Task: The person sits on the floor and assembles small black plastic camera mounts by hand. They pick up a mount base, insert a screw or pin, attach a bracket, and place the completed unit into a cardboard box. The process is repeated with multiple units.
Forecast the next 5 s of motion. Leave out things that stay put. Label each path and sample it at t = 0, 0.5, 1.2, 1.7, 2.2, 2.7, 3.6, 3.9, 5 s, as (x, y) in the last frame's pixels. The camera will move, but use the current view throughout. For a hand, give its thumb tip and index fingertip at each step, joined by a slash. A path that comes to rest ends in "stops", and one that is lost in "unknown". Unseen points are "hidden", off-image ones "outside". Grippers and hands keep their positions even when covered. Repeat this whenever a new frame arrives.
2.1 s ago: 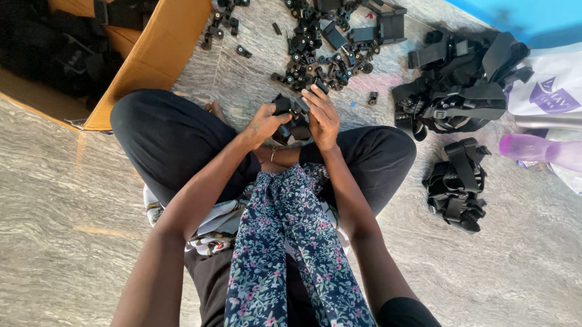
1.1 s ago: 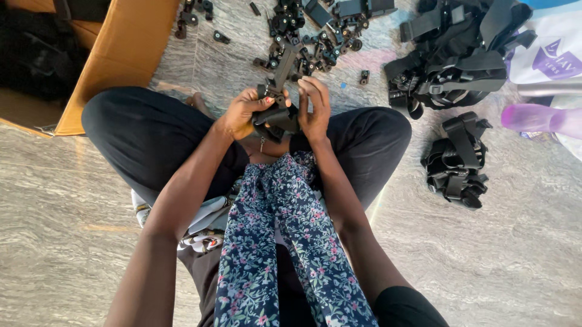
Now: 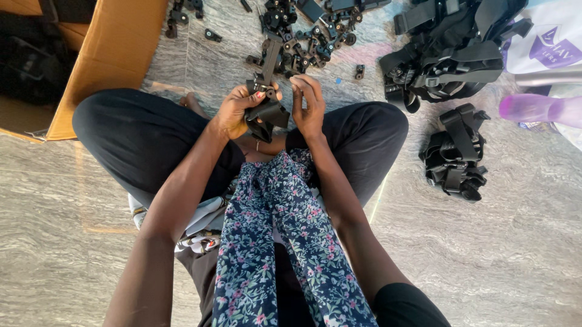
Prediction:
black head strap with phone clamp mount: (266, 97) (185, 22) (196, 26) (239, 54) (261, 71) (269, 76) (271, 75) (271, 75) (274, 78)
black thumb screw: hidden hidden hidden (297, 9) (290, 78) (287, 85) (294, 86) stops
left hand: (262, 93)/(274, 87) (179, 21)/(186, 4) (194, 25)/(205, 15) (238, 50)/(249, 44) (258, 73)/(266, 73) (263, 78)/(262, 81) (263, 79)/(245, 91) (263, 80)/(255, 86) (266, 82)/(258, 87)
right hand: (295, 86)/(293, 79) (297, 38)/(297, 29) outside (292, 18)/outside (290, 85)/(298, 73) (286, 88)/(292, 78) (287, 98)/(294, 84) (284, 98)/(293, 89) (290, 100)/(297, 90)

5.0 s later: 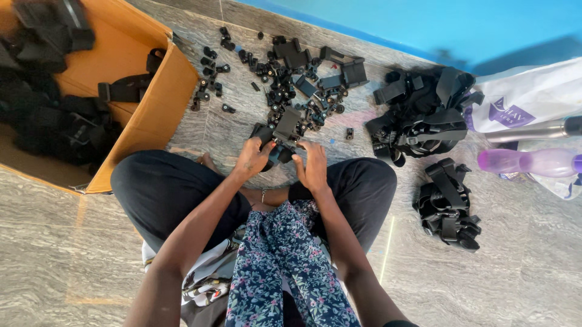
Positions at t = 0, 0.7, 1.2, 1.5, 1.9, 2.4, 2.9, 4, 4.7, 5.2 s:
left hand: (273, 143)/(267, 147) (276, 147)/(266, 152) (275, 145)/(266, 152) (277, 146)/(264, 153) (275, 143)/(270, 148) (276, 143)/(271, 149) (276, 145)/(262, 152) (281, 147)/(284, 144) (280, 146)/(279, 140) (279, 137)/(287, 135)
right hand: (294, 155)/(299, 147) (292, 150)/(295, 147) (290, 153)/(295, 149) (290, 153)/(294, 149) (293, 152)/(295, 149) (289, 153)/(294, 150) (291, 153)/(295, 148) (292, 152)/(295, 141) (297, 143)/(296, 148) (299, 148)/(303, 139)

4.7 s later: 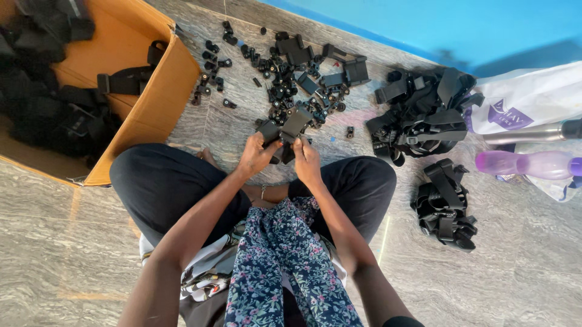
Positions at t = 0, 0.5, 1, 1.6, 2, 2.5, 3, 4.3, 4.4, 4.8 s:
black head strap with phone clamp mount: (286, 136) (281, 142) (282, 133) (287, 129) (292, 131) (544, 123) (459, 108) (456, 102) stops
black elastic head strap: (128, 79) (128, 79) (128, 79) (128, 79) (128, 79) (128, 79) (128, 79) (63, 40) (49, 34) (296, 73)
left hand: (280, 143)/(279, 138) (279, 134)/(287, 132) (284, 138)/(286, 140) (285, 136)/(285, 138) (289, 139)/(288, 137) (285, 138)/(292, 141) (282, 133)/(284, 132) (76, 41)/(57, 36) (91, 19)/(67, 7) (223, 71)/(217, 51)
right hand: (297, 141)/(295, 146) (299, 145)/(303, 137) (297, 143)/(303, 136) (303, 134)/(301, 148) (318, 125)/(319, 128) (544, 133)/(532, 116) (470, 117)/(474, 121) (351, 118)/(355, 114) (339, 119)/(343, 116) (354, 122)/(321, 89)

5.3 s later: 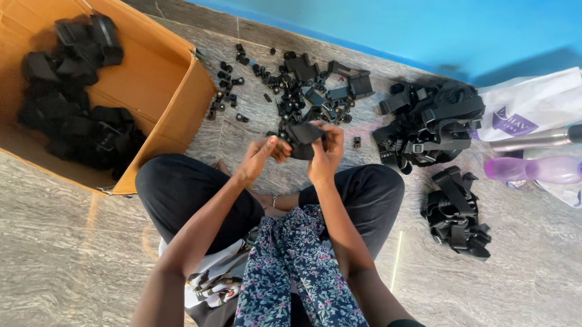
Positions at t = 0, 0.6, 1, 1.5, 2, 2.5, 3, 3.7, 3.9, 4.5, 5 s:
black elastic head strap: (302, 139) (288, 144) (288, 157) (279, 154) (279, 175) (275, 171) stops
black phone clamp: (360, 85) (360, 85) (360, 85) (360, 85) (360, 85) (373, 96) (284, 137) (247, 116) (250, 116) (261, 120) (257, 128)
left hand: (276, 139)/(286, 143) (281, 156)/(279, 138) (273, 157)/(257, 141) (287, 166)/(268, 145) (278, 168)/(277, 158) (262, 166)/(259, 156) (279, 134)/(276, 127) (249, 115)/(246, 108) (251, 113)/(252, 109) (251, 115)/(262, 114) (250, 120)/(264, 126)
right hand: (312, 136)/(321, 132) (301, 165)/(306, 151) (303, 165)/(305, 156) (288, 162)/(293, 152) (350, 121)/(351, 106) (360, 104)/(368, 97) (308, 134)/(302, 133) (331, 126)/(332, 122) (328, 121)/(332, 116) (330, 120)/(334, 116) (340, 127)/(342, 120)

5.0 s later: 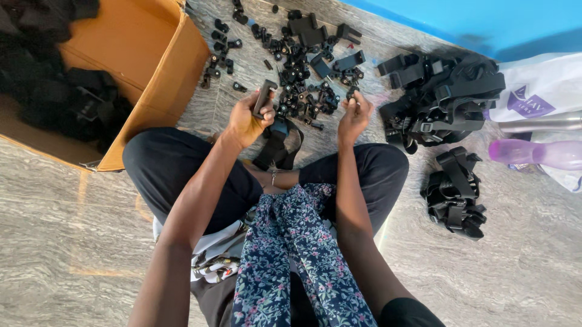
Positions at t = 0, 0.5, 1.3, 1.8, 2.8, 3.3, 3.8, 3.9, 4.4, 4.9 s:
black phone clamp: (264, 99) (272, 113) (282, 114) (290, 114) (283, 115) (283, 116) (284, 123) (286, 124) (290, 127) (289, 127)
small black mount adapter: (352, 94) (313, 113) (306, 116) (308, 117) (305, 117) (306, 122) (305, 132) stops
left hand: (256, 89)/(272, 97) (246, 80)/(283, 110) (281, 110)/(286, 110) (289, 116)/(294, 110) (288, 115)/(291, 110) (291, 124)/(285, 112) (289, 131)/(286, 112) (289, 131)/(286, 112) (291, 133)/(287, 114) (292, 135)/(287, 116)
right hand: (352, 101)/(355, 94) (316, 118)/(314, 109) (314, 121)/(312, 113) (315, 122)/(318, 116) (307, 127)/(310, 119) (307, 128)/(311, 120) (310, 129)/(307, 130) (310, 134)/(307, 130) (309, 135)/(306, 138) (312, 134)/(308, 135)

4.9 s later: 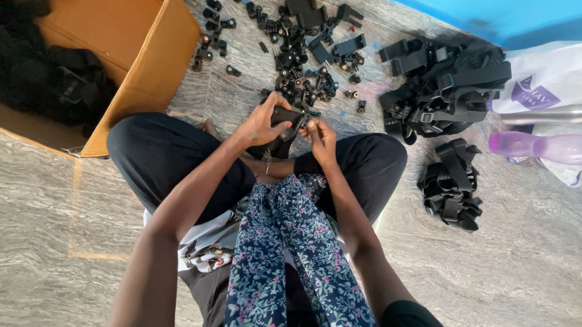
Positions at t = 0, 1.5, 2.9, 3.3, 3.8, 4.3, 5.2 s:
black phone clamp: (286, 118) (280, 105) (288, 113) (282, 107) (277, 107) (277, 107) (284, 114)
small black mount adapter: (306, 122) (312, 110) (302, 119) (309, 99) hidden hidden hidden
left hand: (289, 124)/(284, 105) (283, 103)/(274, 98) (296, 123)/(298, 112) (287, 113)/(288, 105) (277, 111)/(285, 106) (287, 107)/(291, 107) (298, 118)/(293, 106)
right hand: (310, 123)/(305, 124) (314, 119)/(318, 108) (303, 126)/(304, 117) (315, 108)/(316, 100) (334, 97)/(336, 88) (324, 108)/(328, 104) (326, 113)/(325, 107)

